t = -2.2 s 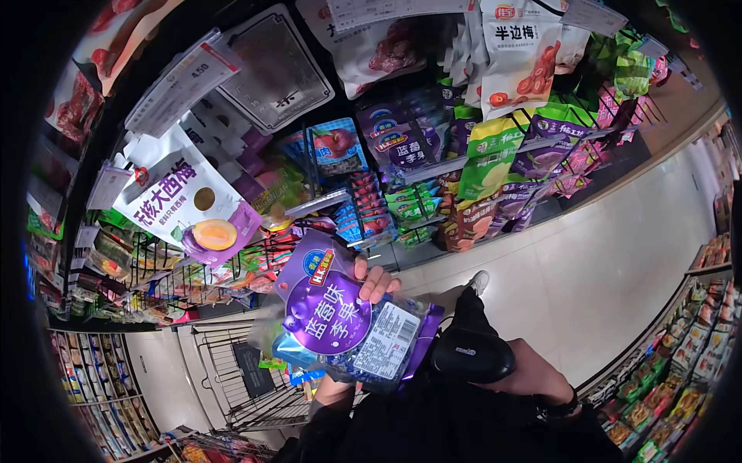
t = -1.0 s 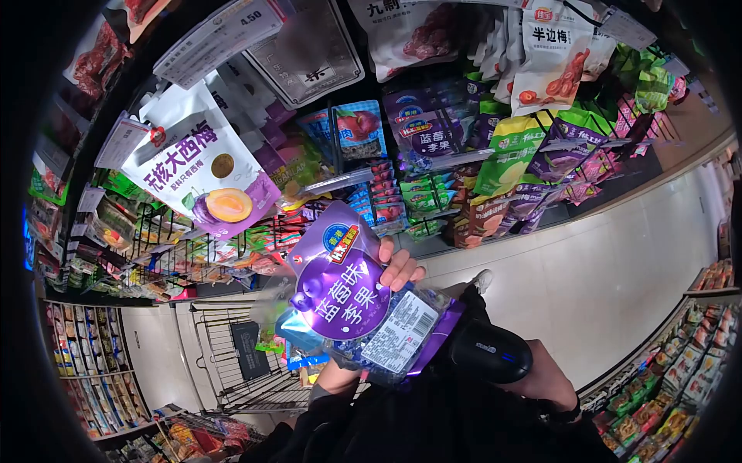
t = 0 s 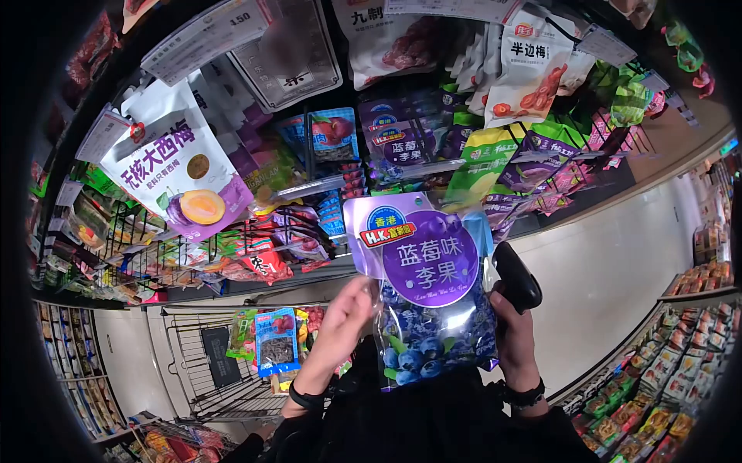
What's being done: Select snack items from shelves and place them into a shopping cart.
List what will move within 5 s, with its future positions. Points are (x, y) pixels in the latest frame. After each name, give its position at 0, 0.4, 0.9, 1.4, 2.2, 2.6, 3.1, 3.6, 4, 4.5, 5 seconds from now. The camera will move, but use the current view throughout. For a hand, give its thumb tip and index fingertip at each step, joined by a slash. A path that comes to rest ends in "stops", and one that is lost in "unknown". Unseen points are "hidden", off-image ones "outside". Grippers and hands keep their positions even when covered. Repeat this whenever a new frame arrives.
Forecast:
black barcode scanner: (516, 278) (523, 282) (531, 290) (524, 285) (478, 284) (490, 291) (508, 297) (499, 288) (465, 332) (445, 355) (443, 319)
purple blueberry plum bag: (427, 287) (425, 279) (420, 279) (412, 279) (278, 356) (274, 366) stops
purple blueberry plum bag: (401, 148) (401, 148) (401, 148) (401, 148) (401, 148) (401, 148) (402, 149) (402, 275) (328, 296) (306, 302) (277, 349)
left hand: (368, 294)/(379, 273) (396, 329)/(391, 284) (374, 316)/(377, 286) (380, 334)/(365, 305) (311, 328)/(303, 319) (395, 181)/(366, 161) (400, 182)/(391, 173) (371, 266)/(382, 266) (332, 272)/(336, 275) (312, 270)/(319, 280) (251, 332)/(258, 333)
right hand: (491, 298)/(496, 287) (501, 304)/(503, 285) (505, 320)/(505, 296) (493, 312)/(494, 293) (464, 302)/(463, 299) (476, 309)/(473, 307) (495, 312)/(492, 308) (488, 307)/(486, 302) (460, 358)/(461, 342) (450, 386)/(444, 357) (438, 345)/(441, 331)

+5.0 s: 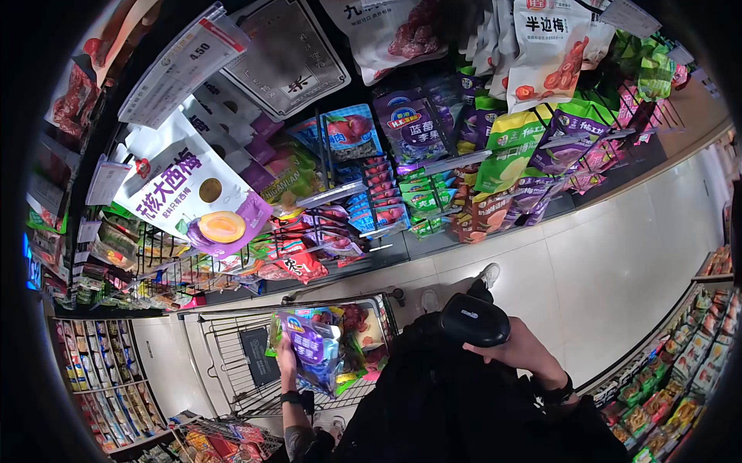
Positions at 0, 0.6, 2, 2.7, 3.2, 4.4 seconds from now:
black barcode scanner: (474, 322) (481, 314) (524, 316) (505, 337) (473, 375) (485, 319)
purple blueberry plum bag: (313, 350) (360, 334) (349, 336) stops
purple blueberry plum bag: (414, 130) (414, 130) (436, 180) (356, 312) (331, 322) (276, 333)
left hand: (287, 334)/(295, 334) (352, 340)/(337, 329) (416, 183)/(407, 181) (381, 284)/(382, 286) (355, 289)/(361, 295) (352, 328)/(346, 325)
right hand: (469, 349)/(472, 334) (476, 338)/(480, 334) (512, 340)/(512, 334) (498, 366)/(500, 358) (479, 402)/(474, 378) (479, 344)/(482, 338)

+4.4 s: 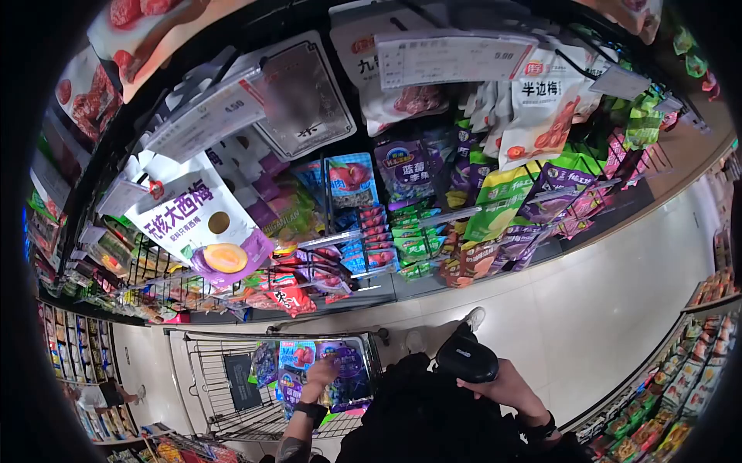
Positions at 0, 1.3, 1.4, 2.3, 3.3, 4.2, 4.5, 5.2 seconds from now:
black barcode scanner: (467, 360) (510, 351) (510, 345) (456, 400) (446, 365) (542, 333) (583, 306) (575, 329)
purple blueberry plum bag: (406, 170) (438, 255) (436, 278) (338, 366) (291, 394) (371, 378) stops
wire shopping cart: (278, 384) (278, 384) (278, 384) (278, 384) (278, 384) (332, 393) (387, 400) (425, 403)
left hand: (338, 364)/(332, 360) (406, 253)/(407, 256) (401, 266)/(404, 271) (349, 328)/(348, 336) (295, 419)/(285, 417) (373, 363)/(359, 362) (393, 370)/(374, 372) (411, 369)/(393, 371)
right hand: (461, 383)/(464, 377) (499, 370)/(499, 369) (500, 365)/(499, 365) (459, 427)/(456, 404) (442, 388)/(447, 379) (543, 355)/(542, 349) (583, 320)/(584, 317) (571, 339)/(573, 339)

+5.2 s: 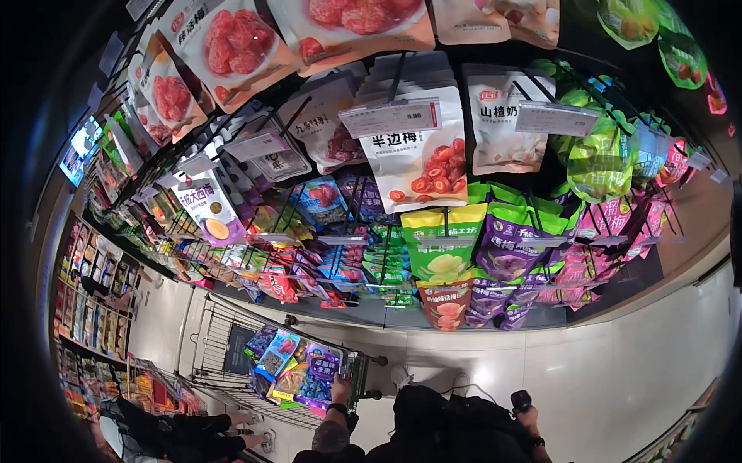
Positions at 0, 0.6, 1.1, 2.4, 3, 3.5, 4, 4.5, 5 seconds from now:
black barcode scanner: (521, 402) (519, 401) (526, 408) (521, 411) (532, 399) (539, 361) (529, 371) (535, 379) (529, 381)
purple blueberry plum bag: (319, 373) (354, 381) (316, 378) (362, 379) stops
green and yellow plum pouch: (443, 243) (443, 243) (443, 243) (443, 243) (445, 279) (404, 377) (430, 381) (439, 384) (427, 383)
wire shopping cart: (282, 362) (318, 384) stops
left hand: (347, 375)/(334, 372) (370, 386)/(374, 387) (369, 389)/(341, 376) (425, 253)/(404, 242) (423, 285)/(413, 278) (401, 337)/(409, 343) (450, 342)/(455, 347) (456, 343)/(469, 347) (450, 344)/(458, 343)
right hand: (511, 411)/(516, 411) (513, 408)/(517, 411) (520, 414)/(525, 416) (515, 417)/(519, 418) (523, 406)/(525, 405) (528, 379)/(530, 371) (512, 394)/(518, 371) (514, 400)/(521, 379) (514, 402)/(520, 383)

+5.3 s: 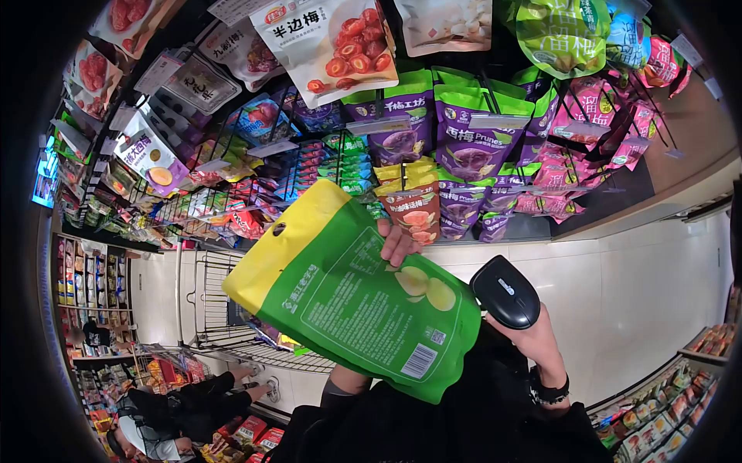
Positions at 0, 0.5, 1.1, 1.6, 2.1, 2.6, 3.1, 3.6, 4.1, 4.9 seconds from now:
black barcode scanner: (504, 293) (472, 367) (467, 347) (481, 297) (519, 269) (515, 282) (507, 286) (505, 293) (499, 289) (507, 289)
green and yellow plum pouch: (357, 295) (336, 278) (341, 282) (441, 294) (462, 266) (311, 294) (301, 316) (316, 298) (307, 282) (307, 282)
left hand: (366, 239)/(379, 234) (329, 233)/(350, 222) (339, 242)/(361, 231) (425, 276)/(434, 274) (432, 278)/(446, 275) (299, 305)/(313, 299) (300, 331)/(283, 335) (346, 313)/(331, 298) (368, 207)/(354, 194) (391, 135)/(377, 126)
right hand: (489, 319)/(494, 298) (483, 387)/(470, 353) (470, 368)/(468, 335) (469, 331)/(481, 296) (498, 297)/(502, 286) (500, 303)/(501, 293) (496, 306)/(498, 298) (496, 311)/(500, 305) (490, 307)/(496, 302) (499, 304)/(505, 304)

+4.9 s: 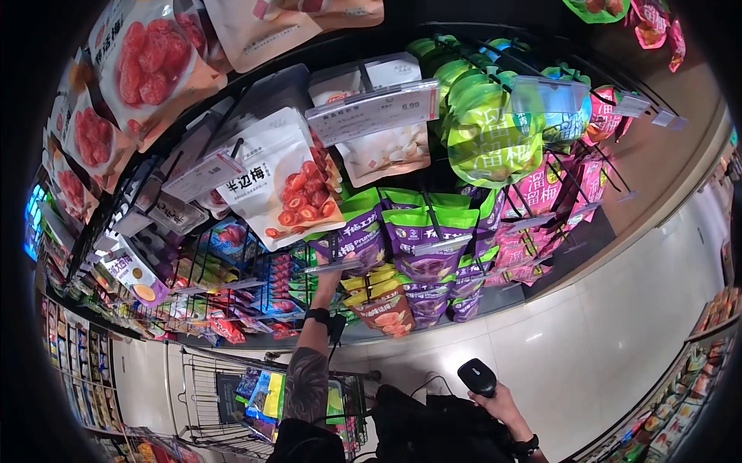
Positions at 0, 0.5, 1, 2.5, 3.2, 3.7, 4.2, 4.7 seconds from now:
black barcode scanner: (477, 379) (473, 379) (467, 376) outside outside outside (433, 443) (453, 417)
purple and green prune pouch: (351, 236) (347, 261) (351, 311) (283, 453) (316, 438) (294, 446) (285, 421) (270, 428)
left hand: (350, 256)/(336, 247) (338, 270)/(332, 270) (350, 324)/(345, 320) (329, 399)/(332, 395) (320, 382)/(328, 378) (321, 385)/(334, 378) (285, 415)/(270, 407) (345, 419)/(342, 416)
right hand: (470, 394)/(477, 392) (468, 396)/(473, 393) (462, 393)/(468, 387) outside outside outside outside/(435, 449) (450, 444)/(449, 432)

